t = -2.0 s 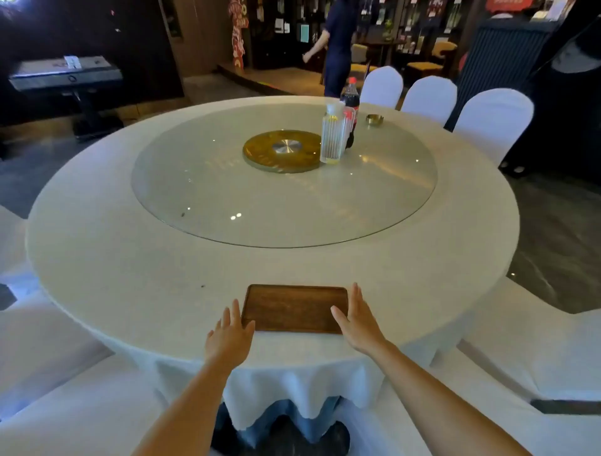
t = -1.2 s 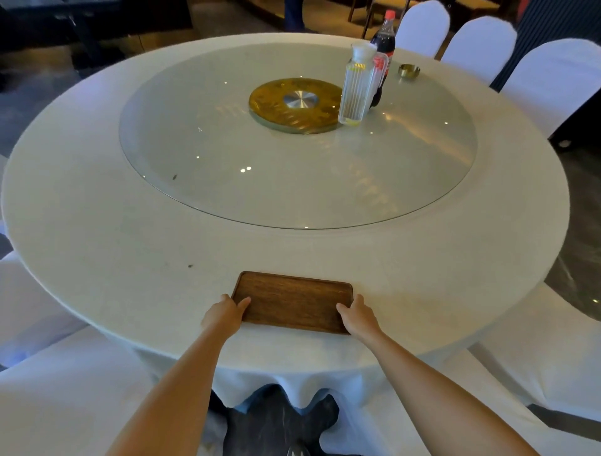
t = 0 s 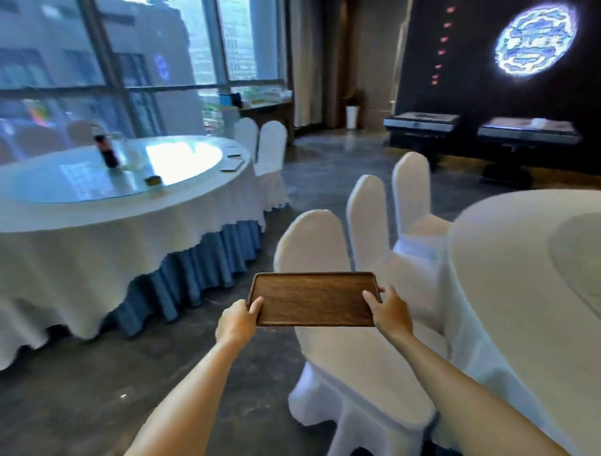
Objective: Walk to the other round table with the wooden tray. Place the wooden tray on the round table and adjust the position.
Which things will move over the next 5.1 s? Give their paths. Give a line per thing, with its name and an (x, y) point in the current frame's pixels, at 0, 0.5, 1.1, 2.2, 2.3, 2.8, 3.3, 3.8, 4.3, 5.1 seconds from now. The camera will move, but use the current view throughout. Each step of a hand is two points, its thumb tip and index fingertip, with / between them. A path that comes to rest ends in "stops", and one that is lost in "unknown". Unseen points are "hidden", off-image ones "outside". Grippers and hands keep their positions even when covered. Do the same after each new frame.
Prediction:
dark wooden tray: (315, 299) (217, 274) (215, 202) (261, 156) (265, 152) (260, 144) (238, 146) (230, 159) (234, 163) (236, 162)
left hand: (258, 296)/(249, 318) (161, 283)/(153, 305) (180, 205)/(177, 217) (244, 157)/(240, 162) (247, 152)/(244, 157) (242, 146)/(242, 150) (222, 151)/(224, 158) (220, 167)/(223, 172) (225, 171)/(227, 175) (224, 168)/(224, 171)
right hand: (366, 289)/(374, 290) (260, 256)/(271, 255) (242, 193)/(251, 194) (277, 152)/(282, 155) (280, 149)/(286, 151) (273, 139)/(276, 141) (248, 140)/(248, 142) (234, 154)/(233, 158) stops

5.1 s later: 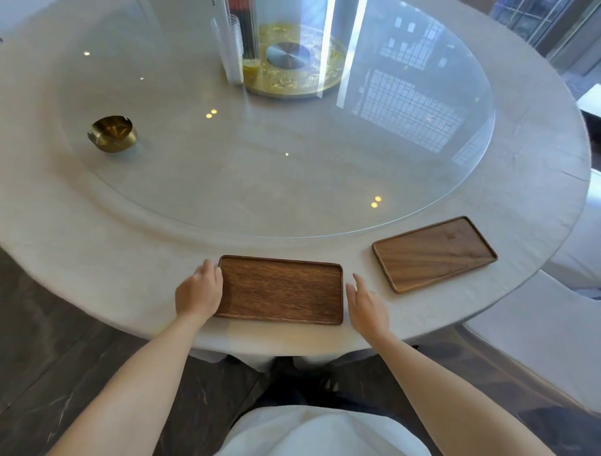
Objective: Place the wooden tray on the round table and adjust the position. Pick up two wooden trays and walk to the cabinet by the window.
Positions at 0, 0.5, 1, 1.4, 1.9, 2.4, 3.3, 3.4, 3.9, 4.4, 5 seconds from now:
dark wooden tray: (280, 290) (280, 290) (280, 290) (280, 290) (280, 290) (280, 290) hidden hidden hidden (311, 323) outside
brown wooden tray: hidden hidden hidden hidden hidden hidden hidden hidden hidden (310, 326) outside
light wooden tray with diagonal grain: (435, 254) (435, 254) (432, 255) (425, 247) (336, 235) (279, 279) (278, 288) (278, 288) (278, 288) (317, 290) outside
left hand: (214, 267)/(208, 273) (350, 236)/(342, 246) (379, 249)/(362, 265) (364, 232)/(351, 244) (263, 214)/(254, 225) (212, 256)/(207, 264) (216, 268)/(211, 277) (216, 267)/(210, 277) (241, 277)/(219, 283) (281, 273)/(253, 279) outside
right hand: (350, 282)/(354, 270) (448, 230)/(453, 214) (478, 234)/(478, 233) (482, 236)/(476, 244) (401, 226)/(396, 227) (345, 268)/(341, 271) (345, 281)/(345, 280) (345, 280)/(345, 280) (320, 286)/(337, 283) (365, 301)/(371, 294) outside

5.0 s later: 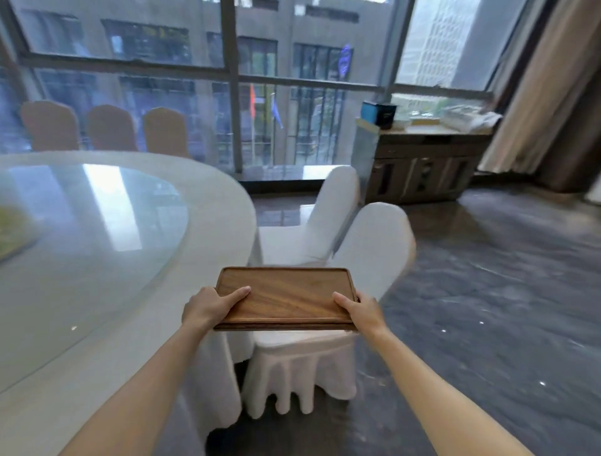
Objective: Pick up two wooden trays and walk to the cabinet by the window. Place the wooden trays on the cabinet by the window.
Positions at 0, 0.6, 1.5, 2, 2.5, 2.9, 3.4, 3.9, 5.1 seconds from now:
dark wooden tray: (285, 326) (490, 273) (504, 192) (498, 164) (477, 144) (467, 139) (457, 126) (442, 119) hidden
brown wooden tray: (285, 329) (483, 277) (500, 197) (494, 168) (475, 148) (465, 143) (455, 129) (440, 122) hidden
light wooden tray with diagonal grain: (285, 295) (490, 250) (504, 183) (496, 158) (477, 139) (466, 135) (456, 122) (440, 117) (416, 124)
left hand: (249, 285)/(225, 304) (454, 232)/(430, 245) (484, 175)/(468, 185) (481, 151)/(468, 161) (465, 135)/(452, 143) (457, 131)/(449, 136) (448, 119)/(439, 124) (433, 115)/(427, 120) (411, 122)/(407, 126)
right hand: (333, 293)/(334, 294) (550, 259)/(545, 263) (533, 185)/(531, 187) (518, 157)/(515, 161) (493, 137)/(492, 139) (480, 135)/(480, 137) (468, 121)/(467, 123) (450, 115)/(449, 117) (423, 123)/(423, 125)

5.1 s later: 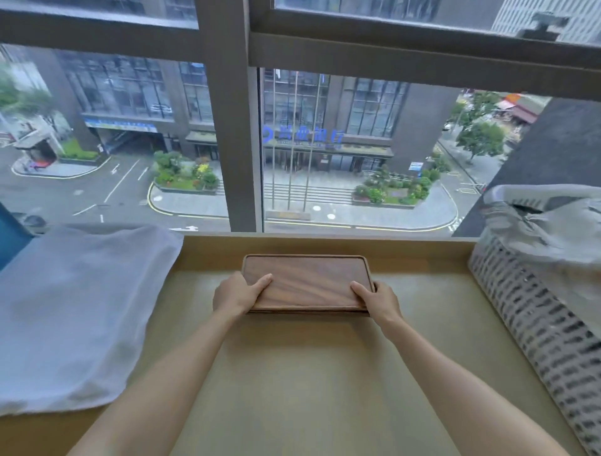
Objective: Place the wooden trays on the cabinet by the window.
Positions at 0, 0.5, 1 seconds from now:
left hand: (269, 273)/(248, 290) (271, 265)/(248, 278) (264, 261)/(240, 268)
right hand: (351, 282)/(357, 287) (348, 273)/(351, 279) (354, 271)/(367, 270)

